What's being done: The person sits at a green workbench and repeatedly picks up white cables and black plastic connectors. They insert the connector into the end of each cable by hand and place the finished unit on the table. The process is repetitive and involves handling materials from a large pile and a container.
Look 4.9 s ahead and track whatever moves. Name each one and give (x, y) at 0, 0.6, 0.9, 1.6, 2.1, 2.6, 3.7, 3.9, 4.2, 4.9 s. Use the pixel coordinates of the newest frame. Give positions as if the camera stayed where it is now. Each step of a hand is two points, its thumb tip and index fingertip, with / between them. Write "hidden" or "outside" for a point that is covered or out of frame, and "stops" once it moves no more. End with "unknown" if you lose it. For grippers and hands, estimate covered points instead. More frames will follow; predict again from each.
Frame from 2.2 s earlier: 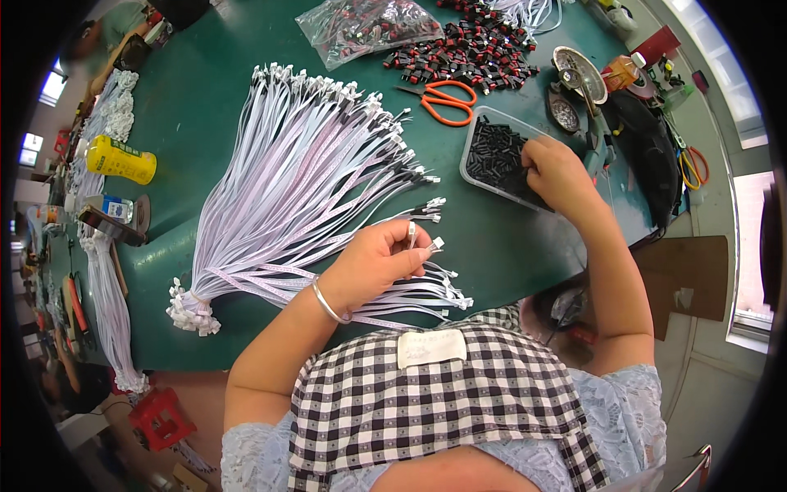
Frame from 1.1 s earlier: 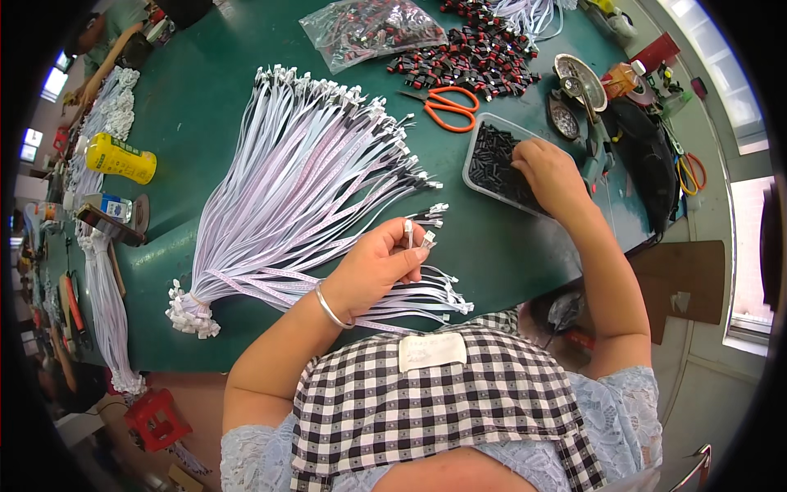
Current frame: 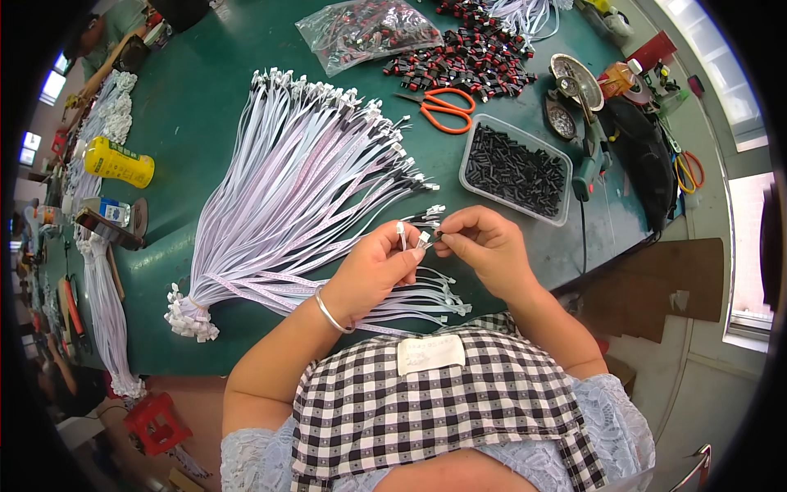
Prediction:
white ribbon cable: (423, 240) (424, 241) (424, 241) (427, 252) (424, 245) (418, 247) (379, 124) hidden hidden hidden
white ribbon cable: (401, 234) (402, 232) (403, 232) (417, 253) (419, 246) (433, 227) (378, 244) (385, 251) (414, 241) (414, 221)
right hand: (445, 239)/(443, 229) (446, 240)/(444, 235) (440, 248)/(438, 242) (434, 258)/(433, 230) (429, 251)/(426, 230) (445, 227)/(443, 218) (451, 257)/(430, 238) (450, 261)/(432, 239) (449, 265)/(436, 247) (509, 178)/(507, 168)

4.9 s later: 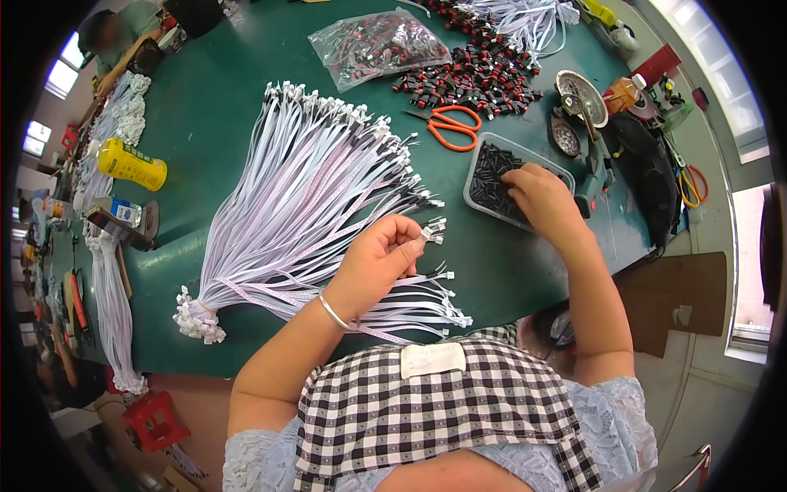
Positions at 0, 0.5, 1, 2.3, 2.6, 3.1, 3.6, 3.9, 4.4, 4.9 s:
white ribbon cable: (421, 234) (419, 235) (419, 231) (417, 237) (419, 237) (419, 237) (419, 237) (420, 237) (424, 249) (428, 233)
right hand: (513, 193)/(511, 183) (524, 187)/(523, 180) (522, 191)/(519, 182) (448, 236)/(446, 228) (446, 240)/(445, 233) (443, 243)/(445, 235) (442, 248)/(445, 237) (447, 245)/(444, 238) (438, 253)/(435, 227) (447, 234)/(442, 208)

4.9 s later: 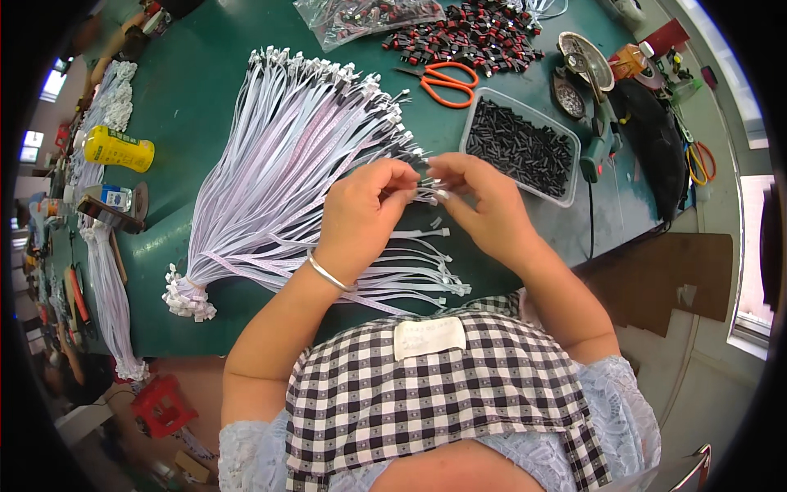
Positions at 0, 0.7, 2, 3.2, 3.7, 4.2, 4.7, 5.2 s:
white ribbon cable: (421, 192) (384, 231) (335, 214) (335, 214) hidden hidden hidden hidden
white ribbon cable: hidden hidden hidden (345, 276) (423, 261) (432, 250) (435, 260) (434, 258)
small black sleeve connector: hidden hidden hidden hidden hidden hidden (497, 220) (439, 241)
left hand: (408, 196)/(409, 178) (335, 248)/(338, 236) (266, 253)/(264, 246) (329, 288)/(326, 277) (422, 270)/(443, 249) (426, 261)/(432, 242) (429, 269)/(425, 264) (428, 262)/(428, 256)
right hand: (443, 195)/(436, 166) (444, 232)/(446, 221) (516, 175)/(514, 158) (500, 212)/(498, 201) (512, 144)/(510, 134) (532, 154)/(534, 150) (509, 217)/(502, 208) (449, 242)/(439, 234)

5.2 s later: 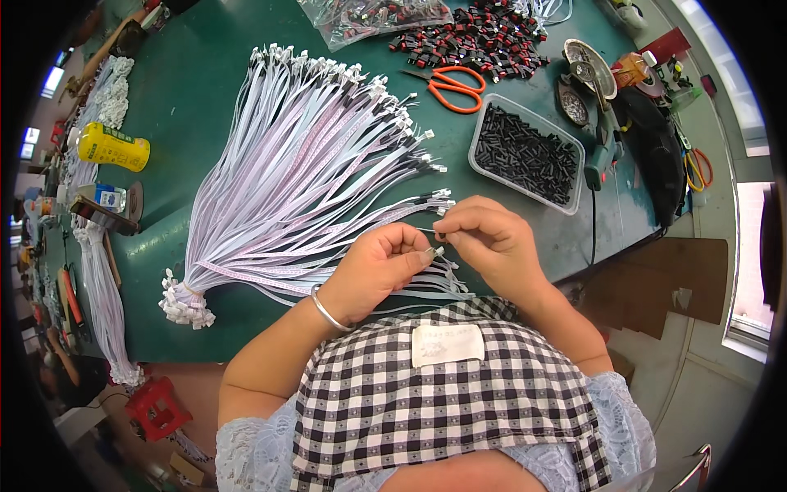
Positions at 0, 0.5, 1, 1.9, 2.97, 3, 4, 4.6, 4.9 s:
white ribbon cable: hidden hidden hidden hidden hidden hidden (449, 237) (436, 243) (445, 262)
left hand: (428, 257)/(428, 252) (428, 251)/(427, 250) (428, 256)/(426, 252) (429, 256)/(426, 252) (406, 266)/(415, 235) (409, 264)/(418, 234) (435, 236)/(441, 230) (431, 249)/(430, 240) (438, 266)/(437, 256)
right hand: (449, 236)/(439, 228) (451, 244)/(445, 231) (442, 248)/(446, 239) (446, 248)/(444, 240) (439, 259)/(437, 250) (440, 257)/(438, 247) (524, 157)/(525, 154) (439, 252)/(442, 240) (448, 254)/(450, 252)

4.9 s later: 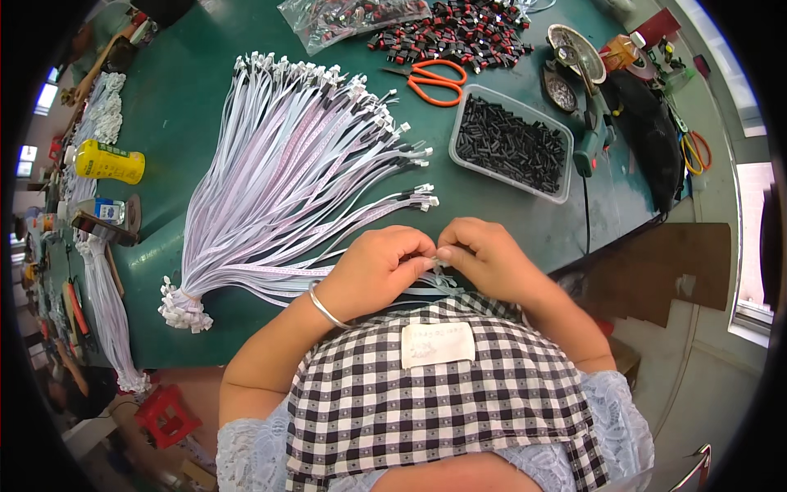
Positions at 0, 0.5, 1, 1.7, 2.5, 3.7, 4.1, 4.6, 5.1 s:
white ribbon cable: (435, 260) (432, 254) (427, 250) (428, 246) (426, 247) (416, 245) (399, 153) hidden hidden
small black sleeve connector: hidden hidden (518, 143) (441, 241) (435, 243) (419, 242) hidden hidden hidden
left hand: (428, 264)/(428, 254) (426, 258)/(426, 257) (426, 254)/(422, 256) (426, 253)/(421, 252) (426, 253)/(421, 252) (416, 254)/(430, 222) (388, 169)/(390, 150) (408, 245)/(418, 238) (418, 243)/(419, 238)
right hand: (439, 252)/(441, 249) (524, 148)/(521, 135) (521, 149)/(525, 142) (447, 242)/(445, 236) (444, 245)/(442, 236) (433, 251)/(427, 241) (517, 161)/(517, 145) (514, 151)/(516, 147) (485, 326)/(473, 323)

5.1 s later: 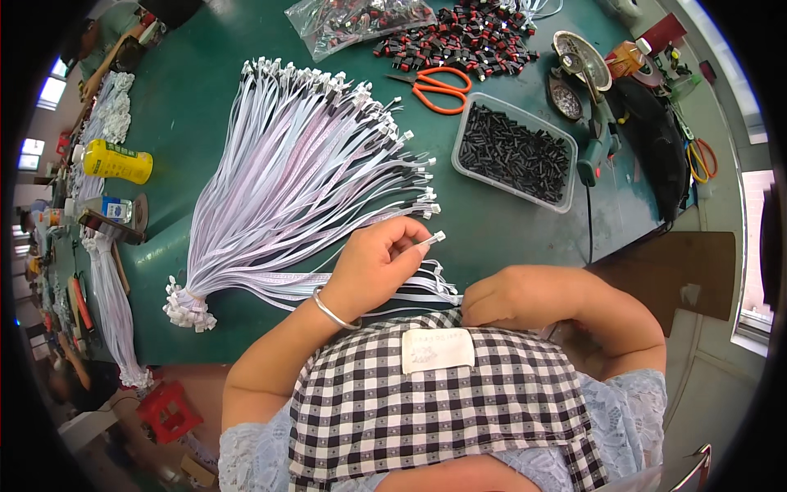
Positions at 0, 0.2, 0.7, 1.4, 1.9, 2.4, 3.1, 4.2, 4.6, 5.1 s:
white ribbon cable: (432, 240) (432, 242) (434, 246) (431, 246) (431, 246) (431, 245) (430, 243) (431, 243) (432, 242) (421, 255)
small black sleeve connector: hidden hidden (457, 252) (443, 240) (439, 242) (439, 241) (438, 242) (437, 240) (436, 241) hidden
right hand: (486, 333)/(474, 330) (473, 323)/(466, 320) (464, 252)/(465, 242) (449, 237)/(444, 231) (445, 240)/(442, 234) (446, 241)/(444, 236) (443, 246)/(442, 239) (444, 244)/(443, 239) (445, 245)/(443, 239) (433, 256)/(434, 247)

